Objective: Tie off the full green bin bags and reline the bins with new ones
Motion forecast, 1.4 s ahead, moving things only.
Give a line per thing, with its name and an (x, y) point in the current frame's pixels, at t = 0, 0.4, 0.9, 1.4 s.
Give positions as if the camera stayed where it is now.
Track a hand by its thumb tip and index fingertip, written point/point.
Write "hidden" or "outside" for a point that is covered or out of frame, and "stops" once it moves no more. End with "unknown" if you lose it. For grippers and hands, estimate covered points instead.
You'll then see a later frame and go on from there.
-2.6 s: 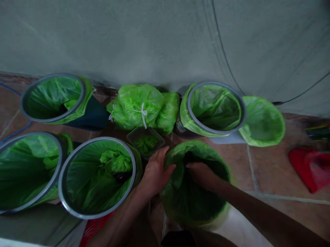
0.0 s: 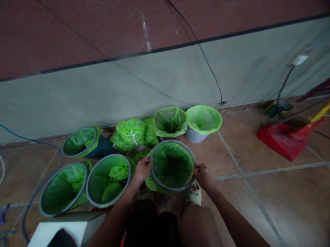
left hand: (152, 163)/(153, 158) (149, 163)/(150, 160) (147, 166)/(148, 163) (148, 158)/(146, 153)

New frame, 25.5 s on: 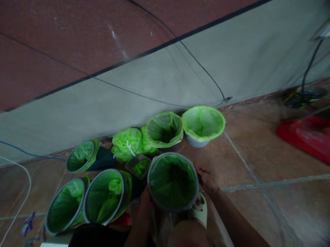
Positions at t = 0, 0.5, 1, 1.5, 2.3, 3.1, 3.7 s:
gray plastic bin rim ring: (173, 182) (174, 179) (173, 181) (172, 181) (172, 184) (174, 186) (171, 189)
round bin with green liner: (173, 184) (175, 181) (173, 183) (172, 183) (172, 186) (174, 188) (172, 192)
left hand: (152, 181)/(155, 181) (150, 175)/(147, 171) (152, 170)/(147, 163) (150, 184)/(149, 177) (153, 182)/(147, 175) (150, 174)/(152, 170) (150, 174)/(149, 169)
right hand: (195, 167)/(194, 167) (191, 161)/(191, 155) (192, 176)/(194, 166) (187, 167)/(188, 163) (185, 167)/(186, 160) (160, 162)/(160, 162) (159, 167)/(154, 164)

